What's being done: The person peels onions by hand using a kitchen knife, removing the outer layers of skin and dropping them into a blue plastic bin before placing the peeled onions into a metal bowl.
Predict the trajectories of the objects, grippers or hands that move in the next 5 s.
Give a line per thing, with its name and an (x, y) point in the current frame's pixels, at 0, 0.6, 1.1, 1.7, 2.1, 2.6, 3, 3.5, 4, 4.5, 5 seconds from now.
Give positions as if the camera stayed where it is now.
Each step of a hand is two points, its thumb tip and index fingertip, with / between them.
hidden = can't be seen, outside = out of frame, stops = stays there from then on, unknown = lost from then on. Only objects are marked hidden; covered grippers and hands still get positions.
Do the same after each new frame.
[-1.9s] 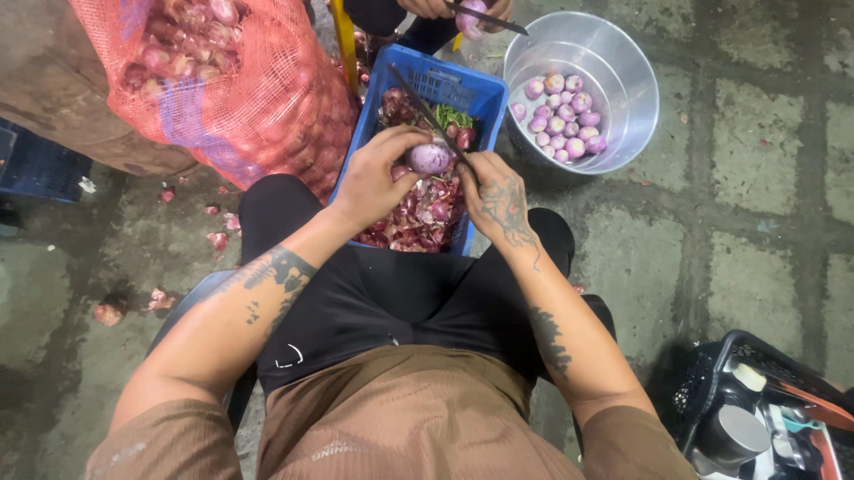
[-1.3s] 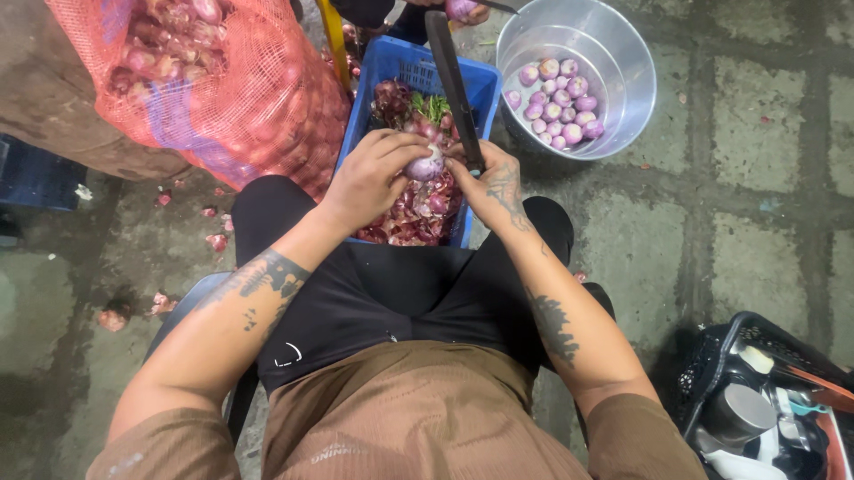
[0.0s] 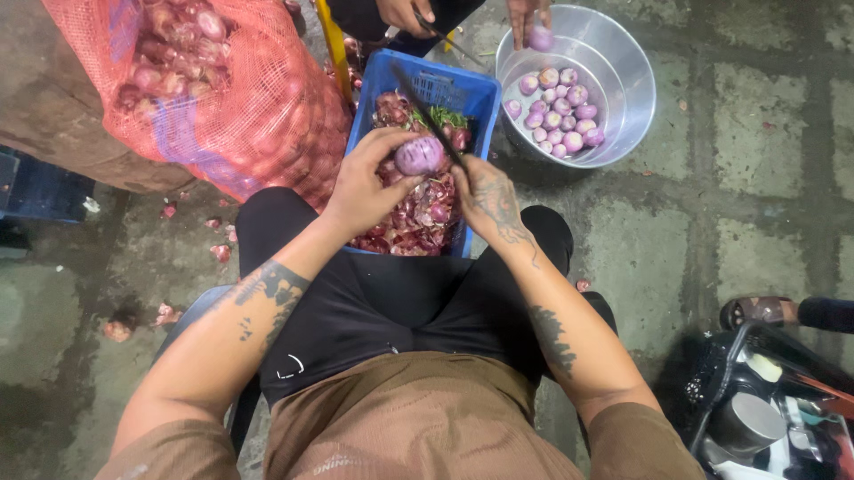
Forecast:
long kitchen knife: (428, 117) (415, 126) (417, 122) (416, 123) (422, 116) (410, 131) (401, 143) (374, 153) (409, 136) (415, 135) (407, 150)
purple peeled onion: (419, 156) (418, 146) (408, 147) (412, 151) (411, 151) (369, 174) (339, 164) (342, 180) (411, 162) stops
left hand: (413, 182)/(411, 139) (422, 169)/(412, 125) (415, 164)/(403, 125) (419, 173)/(402, 130) (423, 173)/(407, 130) (383, 193)/(371, 158) (344, 179)/(338, 159) (372, 180)/(367, 157) (424, 180)/(408, 146) stops
right hand: (455, 170)/(457, 168) (445, 177)/(445, 166) (448, 174)/(449, 171) (448, 173)/(447, 161) (449, 174)/(449, 167) (418, 199)/(419, 177) (420, 190)/(422, 171) (399, 193)/(397, 169) (449, 182)/(447, 169) (451, 172)/(449, 160) (446, 181)/(443, 168)

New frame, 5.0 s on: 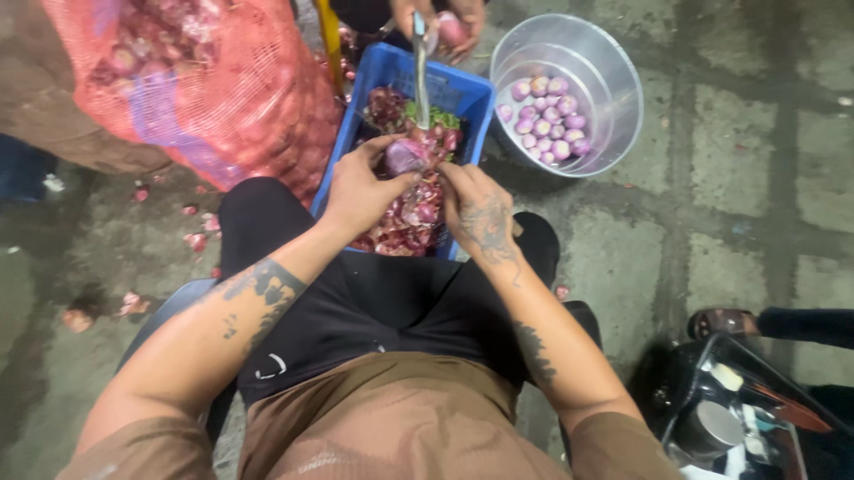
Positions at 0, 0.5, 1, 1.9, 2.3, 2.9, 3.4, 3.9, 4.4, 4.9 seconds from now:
long kitchen knife: (406, 145) (394, 145) (420, 116) (416, 118) (392, 139) (461, 103) (388, 143) (406, 136) (424, 113) (413, 134)
purple peeled onion: (407, 157) (408, 160) (412, 167) (407, 171) (407, 168) (414, 182) (401, 162) stops
left hand: (417, 179)/(403, 138) (420, 182)/(405, 141) (419, 188)/(411, 144) (410, 192)/(405, 150) (409, 190)/(402, 150) (409, 198)/(412, 161) (415, 181)/(398, 141) (419, 182)/(398, 146) (424, 184)/(407, 146) (412, 186)/(399, 143)

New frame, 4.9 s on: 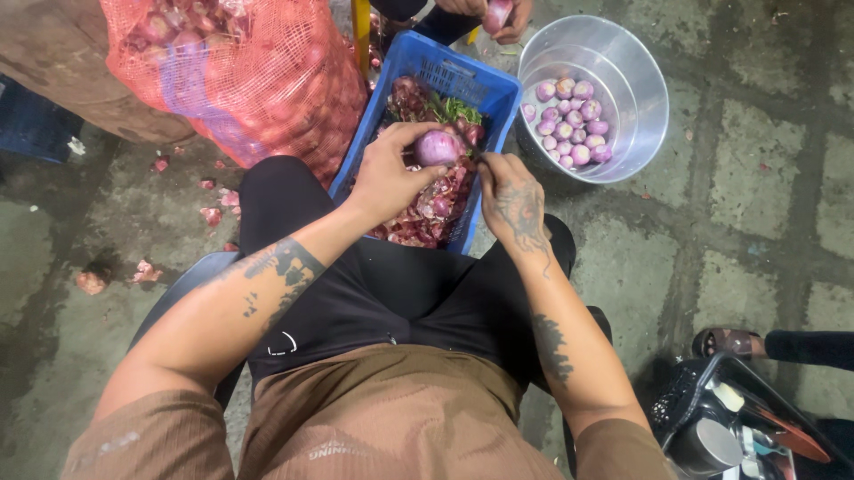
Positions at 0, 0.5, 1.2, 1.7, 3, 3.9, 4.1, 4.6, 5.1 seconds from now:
long kitchen knife: (448, 120) (444, 125) (448, 121) (487, 102) (502, 94) (472, 101) (478, 95) (502, 86) (421, 134)
purple peeled onion: (438, 149) (441, 153) (446, 155) (448, 167) (443, 155) (438, 155) (441, 160) (444, 158) (436, 146)
left hand: (441, 173)/(433, 128) (444, 174)/(440, 132) (446, 178)/(444, 137) (439, 184)/(452, 148) (448, 174)/(437, 133) (449, 173)/(432, 136) (450, 181)/(436, 142) (448, 175)/(442, 138) (436, 160)/(437, 126)
right hand: (480, 164)/(479, 153) (482, 167)/(481, 158) (479, 166)/(479, 158) (473, 165)/(481, 161) (481, 159)/(488, 154) (479, 162)/(484, 148) (466, 170)/(473, 154) (489, 157)/(500, 142) (469, 171)/(470, 159)

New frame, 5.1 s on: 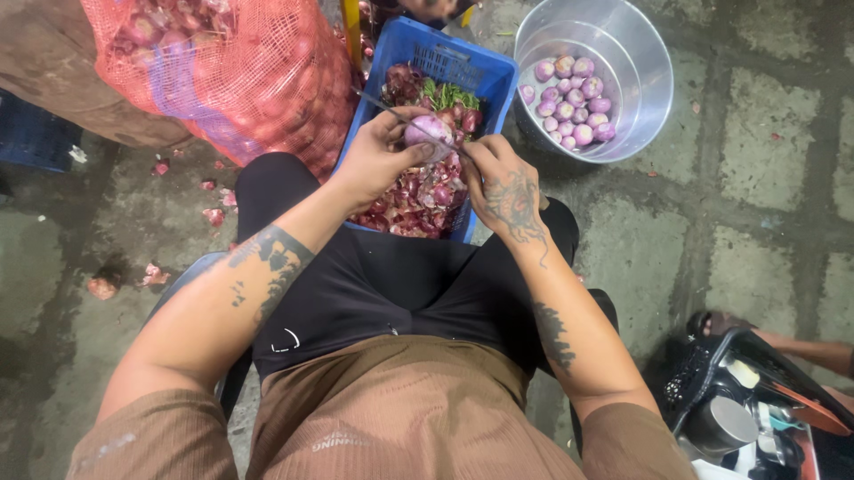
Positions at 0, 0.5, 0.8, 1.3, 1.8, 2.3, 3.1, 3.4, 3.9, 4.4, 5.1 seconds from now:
long kitchen knife: (411, 124) (457, 95) (501, 76) (428, 119) (425, 106) (465, 88) (451, 93) (484, 80) (434, 96) (458, 100) (640, 167)
purple peeled onion: (428, 136) (435, 143) (441, 150) (435, 141) (437, 143) (439, 153) (445, 151) (445, 158) (433, 138) (445, 166) (612, 155)
left hand: (429, 150)/(429, 115) (435, 161)/(438, 120) (438, 171)/(443, 123) (431, 160)/(437, 117) (432, 160)/(437, 118) (438, 175)/(446, 130) (433, 167)/(442, 127) (434, 175)/(448, 132) (425, 149)/(434, 115) (434, 176)/(441, 132) (407, 177)/(416, 157)
right hand: (463, 158)/(463, 146) (469, 152)/(477, 133) (483, 142)/(489, 139) (471, 160)/(468, 145) (472, 155)/(470, 143) (469, 150)/(473, 143) (478, 147)/(477, 140) (471, 148)/(474, 138) (472, 156)/(473, 146) (451, 174)/(457, 144) (643, 134)/(643, 135)

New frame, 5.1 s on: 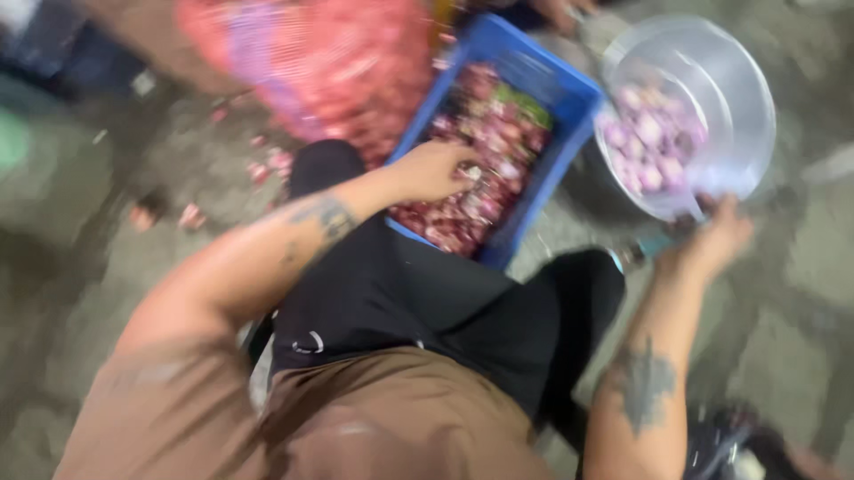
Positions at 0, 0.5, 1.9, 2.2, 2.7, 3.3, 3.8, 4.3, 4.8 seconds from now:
long kitchen knife: (714, 224) (722, 207) (736, 189) (732, 165) (620, 121) (534, 107) (522, 113) (579, 114) (604, 88)
unpeeled red onion: hidden hidden hidden outside (418, 31) (486, 160) (464, 161) (491, 128) (524, 114)
left hand: (463, 173)/(477, 154) (291, 40)/(283, 31) outside outside (435, 57)/outside (491, 126)/(495, 141) (501, 126)/(503, 123) (513, 138)/(527, 92) (527, 147)/(534, 93)
right hand: (729, 191)/(728, 191) (703, 200)/(707, 198) (689, 204)/(701, 200) (673, 190)/(688, 185) (586, 178)/(607, 147) (503, 198)/(527, 145) (485, 203)/(507, 160) (537, 156)/(561, 144) (574, 166)/(584, 144)

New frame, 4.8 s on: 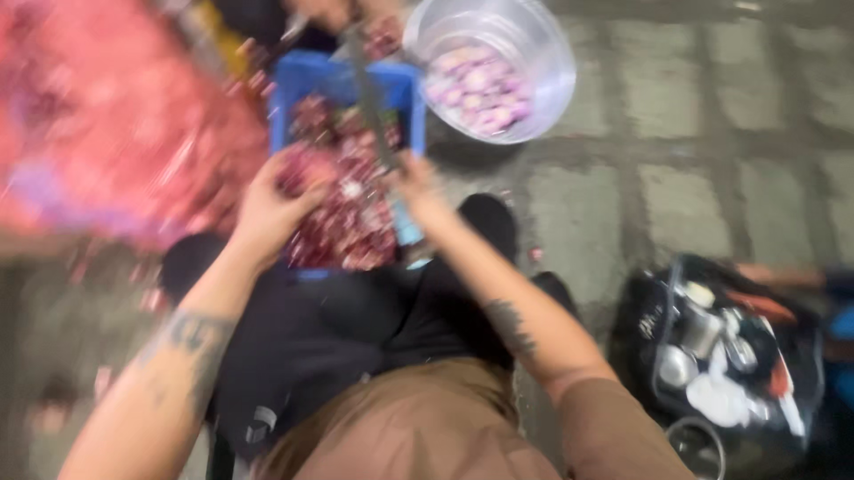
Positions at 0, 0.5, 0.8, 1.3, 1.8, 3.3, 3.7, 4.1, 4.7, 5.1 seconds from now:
long kitchen knife: (374, 107) (321, 139) (307, 150) (317, 159) (347, 121) (292, 120) (359, 209) (367, 214) (332, 119) (319, 124)
unpeeled red onion: (306, 171) (308, 192) (317, 201) (319, 204) (292, 172) (313, 182) (305, 174) (274, 172) (317, 175) (326, 183)
left hand: (325, 195)/(306, 150) (311, 199)/(307, 161) (327, 207)/(326, 182) (325, 202)/(332, 202) (292, 182)/(283, 152) (279, 172)/(314, 154) (327, 188)/(307, 144) (301, 178)/(261, 141) (306, 177)/(310, 154) (330, 194)/(326, 165)
right hand: (392, 177)/(391, 155) (341, 235)/(361, 195) (344, 238)/(345, 182) (348, 214)/(352, 202) (351, 203)/(372, 155) (331, 214)/(342, 204) (336, 233)/(347, 216) (343, 228)/(357, 219) (341, 213)/(366, 178) (329, 221)/(361, 181)

